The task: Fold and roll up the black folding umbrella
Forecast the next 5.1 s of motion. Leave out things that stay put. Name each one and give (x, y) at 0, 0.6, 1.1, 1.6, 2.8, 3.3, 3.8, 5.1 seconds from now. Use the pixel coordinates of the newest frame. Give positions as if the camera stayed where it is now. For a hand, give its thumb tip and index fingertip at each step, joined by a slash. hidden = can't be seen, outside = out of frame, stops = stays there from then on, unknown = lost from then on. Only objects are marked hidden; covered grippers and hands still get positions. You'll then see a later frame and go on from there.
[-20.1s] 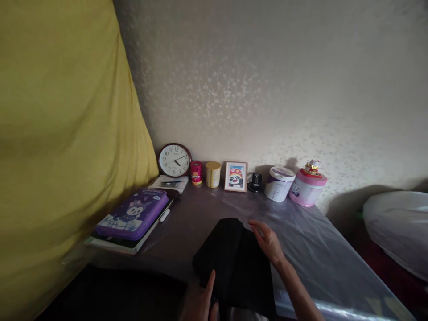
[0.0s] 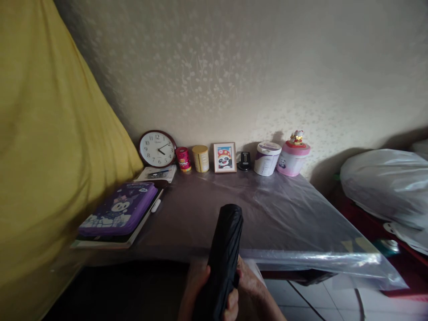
black folding umbrella: (223, 259) (220, 262) (218, 264) (209, 262) (208, 260) (207, 260) (212, 260) (206, 250)
left hand: (207, 262)/(231, 297) (206, 269)/(231, 292) (220, 278)/(214, 256) (214, 269)/(212, 260) unknown
right hand: (224, 273)/(229, 271) (229, 266)/(225, 275) (221, 260)/(220, 267) (222, 263)/(225, 267) (225, 268)/(216, 271) (219, 267)/(214, 269) (216, 260)/(214, 243) (207, 254)/(216, 229)

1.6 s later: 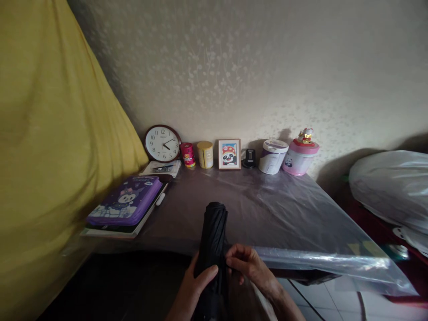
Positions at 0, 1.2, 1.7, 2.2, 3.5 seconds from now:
black folding umbrella: (213, 256) (212, 254) (211, 254) (216, 255) (210, 245)
right hand: (226, 258)/(228, 262) (228, 263)/(220, 266) (222, 261)/(217, 263) (220, 255)/(218, 238) (211, 248)/(220, 225)

